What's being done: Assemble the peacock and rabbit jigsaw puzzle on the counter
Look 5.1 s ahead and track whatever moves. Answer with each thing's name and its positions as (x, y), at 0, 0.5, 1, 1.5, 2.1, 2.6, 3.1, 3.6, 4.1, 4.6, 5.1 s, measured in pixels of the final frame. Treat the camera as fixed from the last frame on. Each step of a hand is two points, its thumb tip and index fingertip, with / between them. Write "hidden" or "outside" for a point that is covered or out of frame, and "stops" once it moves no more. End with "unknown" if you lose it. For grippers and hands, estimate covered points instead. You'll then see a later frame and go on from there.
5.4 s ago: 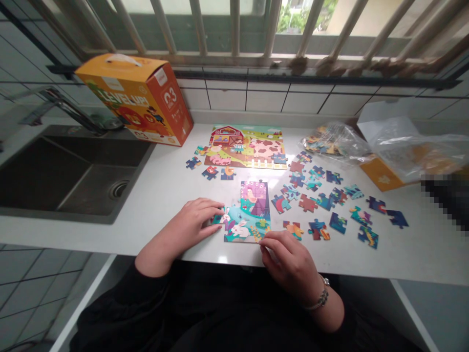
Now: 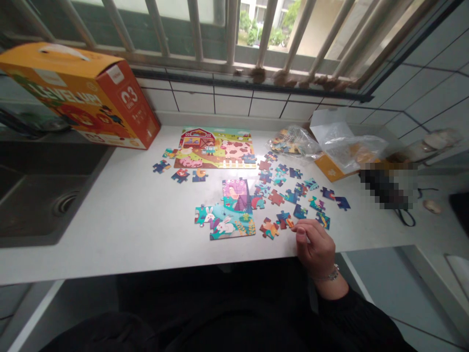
purple and green puzzle piece: (317, 204) (317, 204) (317, 204) (320, 203) (315, 202) (207, 235) (204, 233) stops
right hand: (300, 230)/(293, 233) (304, 226)/(298, 227) (317, 209)/(325, 199) (317, 209)/(319, 197) (315, 202)/(325, 203) (217, 232)/(219, 222) (224, 230)/(226, 233) (222, 246)/(215, 234) stops

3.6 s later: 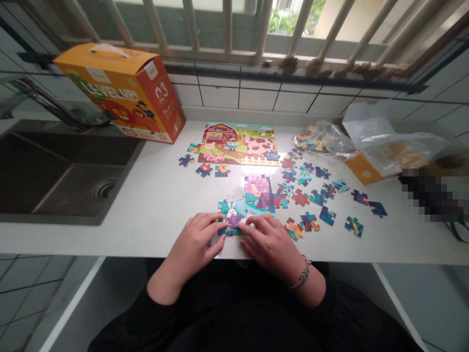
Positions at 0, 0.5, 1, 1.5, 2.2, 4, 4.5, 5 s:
left hand: (222, 234)/(229, 226) (221, 234)/(228, 226) (220, 232)/(223, 218) (218, 230)/(221, 216) (224, 234)/(228, 220) unknown
right hand: (244, 241)/(238, 228) (243, 241)/(235, 227) (242, 242)/(236, 224) (243, 241)/(236, 227) (244, 240)/(236, 227) (257, 240)/(253, 238) (287, 242)/(282, 239) (339, 222)/(335, 223)

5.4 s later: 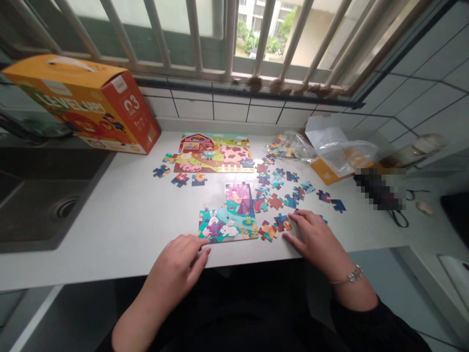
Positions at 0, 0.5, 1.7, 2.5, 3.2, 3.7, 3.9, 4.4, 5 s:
puzzle piece with yellow flower: (170, 158) (170, 158) hidden (191, 235) stops
left hand: (207, 250)/(209, 247) (200, 242)/(202, 238) unknown
right hand: (286, 233)/(287, 218) (288, 230)/(288, 226) (297, 229)/(297, 228) (298, 228)/(298, 227) (298, 228)/(298, 228) (297, 228)/(298, 228) (298, 229)/(298, 229) (298, 229)/(298, 228) (331, 221)/(330, 218)

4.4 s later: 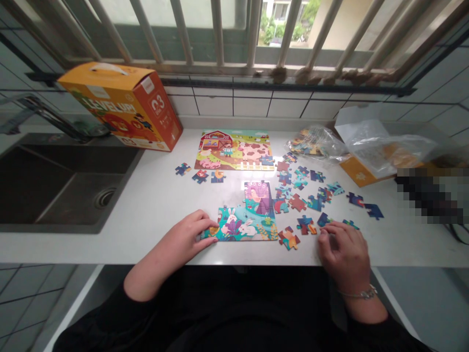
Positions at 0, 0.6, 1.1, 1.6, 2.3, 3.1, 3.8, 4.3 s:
orange and maroon puzzle piece: (289, 238) (289, 238) (289, 238) (289, 238) (292, 236) (303, 229) stops
left hand: (216, 238)/(218, 231) (216, 237)/(218, 231) (215, 245)/(215, 243) (213, 257)/(218, 247) (213, 262)/(218, 251) (213, 244)/(212, 249) (184, 172)/(178, 165) (185, 177)/(180, 166)
right hand: (323, 233)/(323, 232) (365, 228)/(364, 224) (352, 233)/(356, 227) (351, 231)/(352, 223) (294, 244)/(291, 233) (305, 232)/(305, 225) stops

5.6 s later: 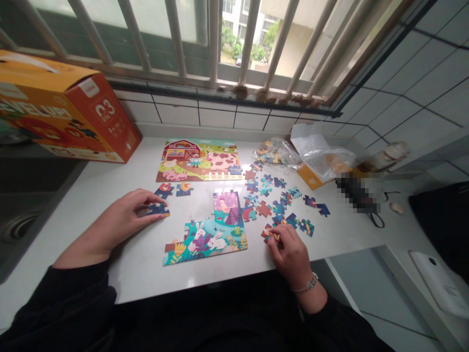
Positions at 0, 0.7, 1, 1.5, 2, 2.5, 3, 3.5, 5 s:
right hand: (272, 236)/(269, 234) (273, 236)/(270, 234) (276, 242)/(273, 240) (277, 249)/(275, 257) (276, 249)/(274, 257) (275, 248)/(275, 259) (274, 247)/(275, 258) (274, 246)/(275, 258) (268, 227)/(266, 226)

